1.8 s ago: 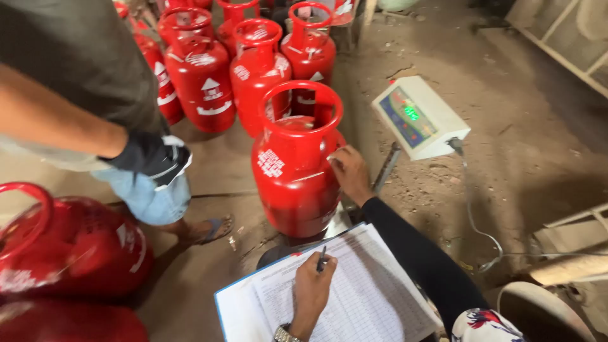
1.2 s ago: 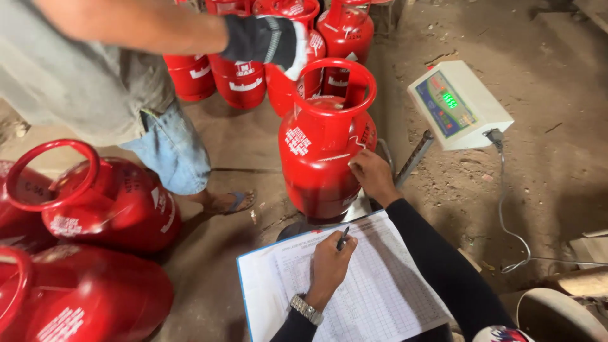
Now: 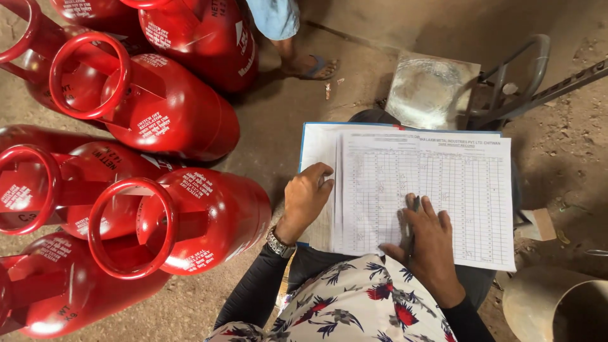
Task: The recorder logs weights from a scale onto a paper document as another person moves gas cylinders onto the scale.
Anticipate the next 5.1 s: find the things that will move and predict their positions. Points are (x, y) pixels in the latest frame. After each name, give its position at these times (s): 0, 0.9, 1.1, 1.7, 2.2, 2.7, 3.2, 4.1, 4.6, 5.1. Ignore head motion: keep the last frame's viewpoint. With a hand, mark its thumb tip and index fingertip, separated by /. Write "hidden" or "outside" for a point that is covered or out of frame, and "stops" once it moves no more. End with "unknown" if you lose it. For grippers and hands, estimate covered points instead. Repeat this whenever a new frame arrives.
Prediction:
black pen: (415, 205) (542, 249) (571, 293) (492, 238) (497, 239) (497, 238) (470, 236) (462, 227) (429, 200) (397, 156)
weight record sheets: (426, 198) (436, 188) (421, 195) (426, 187) (430, 186) (430, 187) (451, 203) stops
left hand: (330, 182)/(329, 172) (429, 234)/(446, 213) (430, 192)/(446, 176) (432, 189)/(441, 162) (434, 190)/(441, 164) (430, 188)/(436, 162) (469, 60)/(464, 19) outside (430, 176)/(440, 189) (413, 155)/(417, 156)
right hand: (382, 250)/(403, 211) (533, 251)/(534, 221) (573, 286)/(567, 248) (479, 216)/(479, 221) (480, 216)/(482, 223) (481, 212)/(479, 220) (457, 219)/(454, 224) (450, 214)/(448, 219) (428, 203)/(442, 182) (480, 162)/(480, 157)

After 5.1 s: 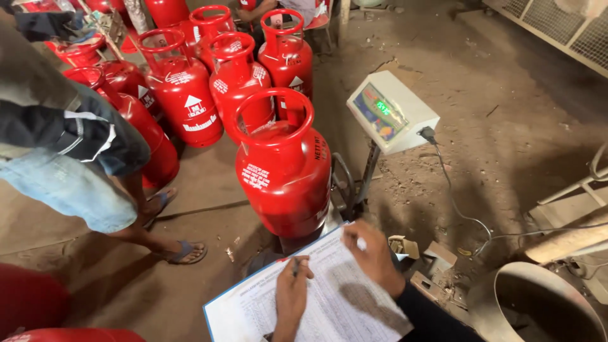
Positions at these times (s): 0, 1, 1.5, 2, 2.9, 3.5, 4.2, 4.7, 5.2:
black pen: (295, 270) (305, 266) (328, 303) (332, 298) (251, 309) (242, 314) (239, 314) (239, 311) hidden
yellow pen: hidden hidden hidden (420, 315) outside (326, 266) (327, 268) (326, 265) outside
weight record sheets: (323, 304) (323, 304) (323, 304) (323, 304) (324, 277) (320, 284) (324, 282) (323, 282) (319, 299)
left hand: (305, 262)/(310, 259) (312, 258)/(313, 266) (320, 282)/(347, 278) (350, 297)/(350, 292) (269, 299)/(261, 279) (257, 310)/(252, 296) (256, 311)/(253, 300) (254, 309)/(251, 294) (263, 213)/(241, 190)
right hand: (343, 239)/(342, 234) (326, 188)/(328, 188) (331, 314)/(327, 301) (408, 306)/(411, 279) outside/(329, 338) (311, 264)/(311, 264) (312, 266)/(313, 270) (311, 261)/(313, 267) outside/(277, 340)

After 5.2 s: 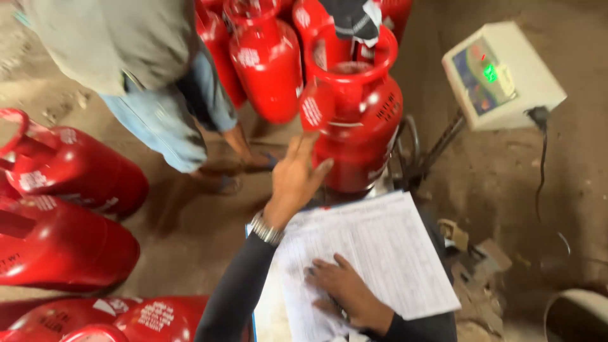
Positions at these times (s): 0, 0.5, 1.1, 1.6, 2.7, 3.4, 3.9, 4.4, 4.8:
black pen: hidden hidden hidden (350, 273) (343, 230) (343, 230) (355, 263) (458, 307) (431, 287)
yellow pen: (328, 294) (317, 299) (354, 293) hidden hidden hidden hidden hidden hidden
weight record sheets: (361, 266) (361, 266) (361, 266) (361, 266) (361, 266) (361, 266) (361, 266) (361, 266) (366, 242)
small white chalk piece: hidden hidden hidden hidden (390, 102) (376, 132) hidden hidden hidden
left hand: (330, 163)/(315, 133) (341, 92)/(341, 65) (316, 132)/(322, 137) (349, 234)/(361, 232) (353, 224)/(354, 228) (353, 225)/(353, 229) (343, 235)/(372, 234) (394, 282)/(383, 249) (377, 270)/(363, 242)
right hand: (318, 299)/(309, 281) (305, 319)/(299, 287) (325, 293)/(318, 271) (355, 259)/(358, 241) (389, 100)/(389, 99) (376, 130)/(378, 130) (353, 267)/(352, 253) (443, 294)/(450, 282) (406, 295)/(432, 264)

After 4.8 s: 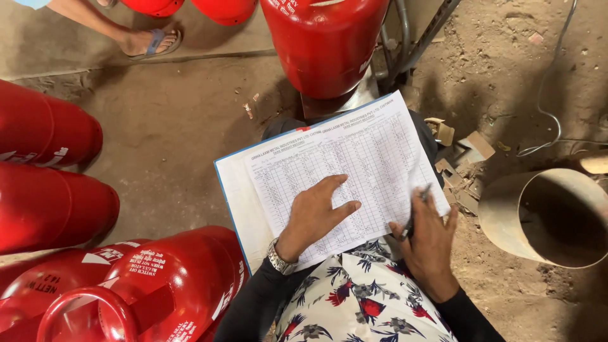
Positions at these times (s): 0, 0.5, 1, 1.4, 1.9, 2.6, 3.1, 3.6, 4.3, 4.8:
black pen: (415, 213) (373, 249) (303, 213) (302, 213) (305, 212) (306, 210) (325, 208) (316, 194) (323, 169) (324, 170)
weight record sheets: (347, 179) (338, 186) (333, 185) (327, 184) (323, 184) (325, 186) (322, 222) stops
left hand: (360, 206)/(344, 178) (275, 194)/(265, 170) (266, 197)/(247, 170) (265, 198)/(246, 169) (264, 198)/(244, 168) (265, 199)/(244, 169) (275, 189)/(266, 173) (314, 168)/(325, 163) (333, 168)/(329, 166) (335, 169)/(330, 167)
right hand: (390, 224)/(416, 190) (358, 252)/(335, 236) (287, 210)/(289, 211) (288, 208)/(288, 211) (288, 206)/(293, 209) (290, 203)/(294, 207) (305, 202)/(307, 196) (324, 187)/(317, 173) (359, 140)/(356, 138) (357, 141)/(356, 140)

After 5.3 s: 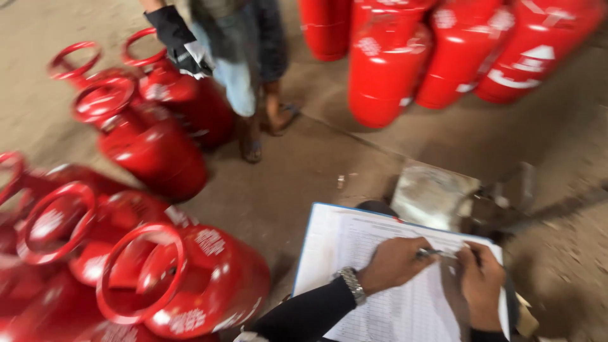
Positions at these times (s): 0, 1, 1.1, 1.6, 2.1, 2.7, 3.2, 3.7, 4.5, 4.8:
black pen: (427, 253) (417, 252) (417, 251) (416, 250) (423, 248) (402, 226) hidden hidden (483, 112) (484, 110)
red gas cylinder: (152, 152) (152, 152) (152, 152) (152, 152) (152, 152) (152, 152) (485, 163) (494, 158) (509, 175) (496, 173)
left hand: (435, 257)/(426, 252) (429, 257)/(422, 251) (428, 255)/(422, 251) (429, 254)/(423, 249) (430, 256)/(422, 247) (422, 223)/(414, 229) (471, 121)/(472, 95) (506, 106)/(504, 92) (504, 114)/(492, 114) (506, 110)/(494, 108)
right hand: (465, 249)/(465, 243) (454, 249)/(452, 243) (455, 246)/(454, 241) (450, 244)/(450, 240) (461, 241)/(461, 240) (450, 244)/(448, 240) (447, 243)/(442, 243) stops

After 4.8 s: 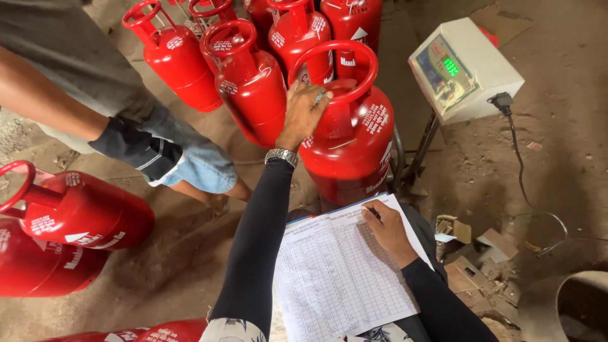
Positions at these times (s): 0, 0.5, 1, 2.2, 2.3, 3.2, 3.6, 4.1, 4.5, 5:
black pen: (318, 99) (318, 164) (317, 227) (323, 231) (325, 232) (331, 266) (348, 280) (387, 259) (445, 297) (385, 288)
weight record sheets: (347, 271) (347, 271) (347, 271) (347, 271) (347, 271) (347, 271) (347, 271) (334, 250) (336, 249) (342, 240)
small white chalk piece: hidden hidden (370, 205) (360, 122) (359, 126) hidden hidden hidden hidden hidden
red gas cylinder: (347, 143) (323, 139) (323, 139) (323, 139) (323, 139) (323, 139) (323, 139) hidden hidden hidden
left hand: (330, 92)/(325, 93) (301, 161)/(309, 158) (327, 221)/(335, 226) (332, 225)/(336, 236) (334, 225)/(339, 235) (324, 244)/(348, 244) (285, 257)/(279, 250) (274, 262)/(266, 250) (335, 241)/(327, 214) (342, 247)/(330, 209)
right hand: (363, 211)/(363, 211) (363, 207)/(359, 203) (369, 207)/(366, 198) (362, 125)/(361, 123) (361, 130)/(361, 128) (331, 276)/(324, 264) (336, 296)/(340, 272) (368, 271)/(372, 255) (436, 287)/(427, 254) (371, 279)/(375, 280)

